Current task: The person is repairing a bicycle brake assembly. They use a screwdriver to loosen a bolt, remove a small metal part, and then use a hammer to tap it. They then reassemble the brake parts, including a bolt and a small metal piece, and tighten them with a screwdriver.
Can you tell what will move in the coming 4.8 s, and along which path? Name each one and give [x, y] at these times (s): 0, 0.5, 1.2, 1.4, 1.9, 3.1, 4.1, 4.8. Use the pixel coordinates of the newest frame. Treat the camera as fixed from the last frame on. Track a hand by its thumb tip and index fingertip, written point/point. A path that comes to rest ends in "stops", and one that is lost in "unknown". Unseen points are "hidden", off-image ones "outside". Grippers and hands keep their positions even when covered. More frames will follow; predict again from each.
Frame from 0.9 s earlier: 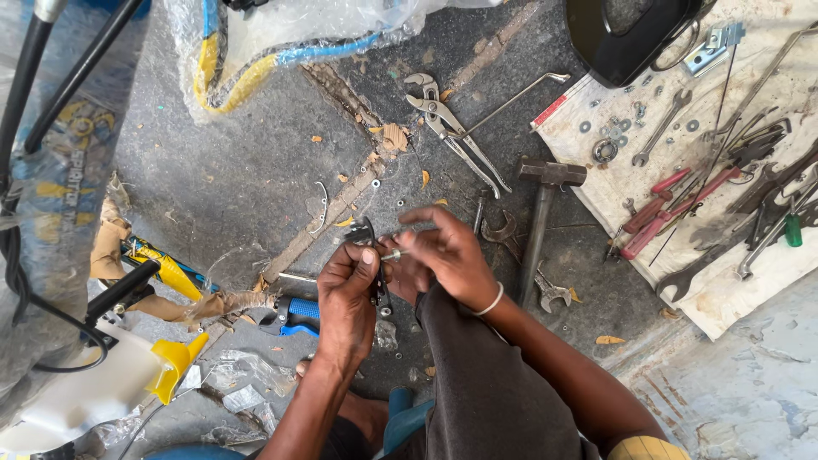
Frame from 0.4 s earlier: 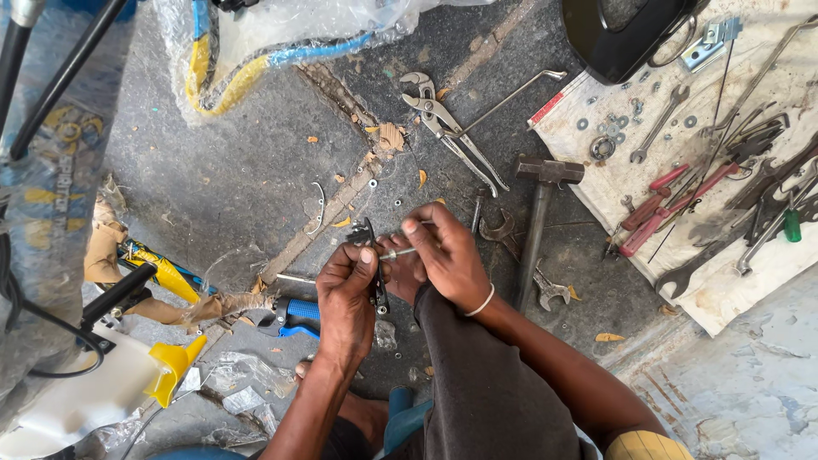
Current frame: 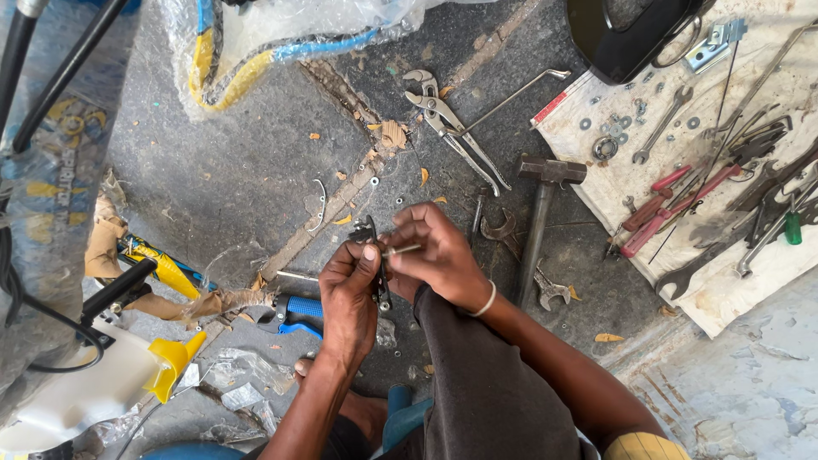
black brake caliper with center bolt: [378, 257] [377, 255] [376, 253] [375, 253] [368, 261] [220, 447] outside outside
curved silver brake spring: [323, 202] [323, 202] [323, 202] [323, 202] [323, 202] outside outside outside
left hand: [369, 245]/[375, 256] [366, 248]/[370, 259] [364, 241]/[370, 257] [363, 242]/[369, 256] [350, 251]/[358, 261] [180, 445]/[205, 440] outside outside
right hand: [394, 243]/[398, 223] [396, 239]/[399, 221] [392, 246]/[392, 220] [393, 244]/[389, 217] [398, 202]/[399, 190] outside outside outside

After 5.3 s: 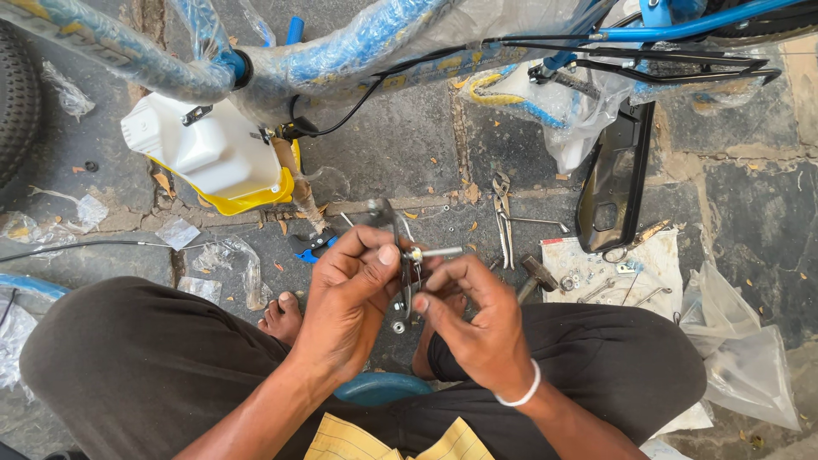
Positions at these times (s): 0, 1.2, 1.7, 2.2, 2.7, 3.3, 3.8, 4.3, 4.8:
black brake caliper with center bolt: [405, 266] [404, 253] [396, 261] [409, 266] [376, 406] [358, 417] [359, 434] stops
curved silver brake spring: [414, 248] [479, 229] [395, 247] [393, 241] [337, 397] [334, 414] [339, 435] [338, 429] [332, 428]
left hand: [387, 251]/[393, 248] [389, 239]/[389, 237] [377, 246]/[382, 247] [387, 266]/[388, 251] [361, 412]/[349, 358] [332, 419]/[331, 397] [341, 413]/[358, 402] [338, 420]/[356, 412] [334, 445]/[351, 414]
right hand: [423, 300]/[434, 290] [496, 274]/[497, 255] [414, 282]/[421, 271] [421, 275]/[426, 266] [393, 400]/[391, 388] [368, 410]/[369, 397] [377, 424]/[380, 409] [373, 420]/[369, 408] [376, 422]/[367, 418]

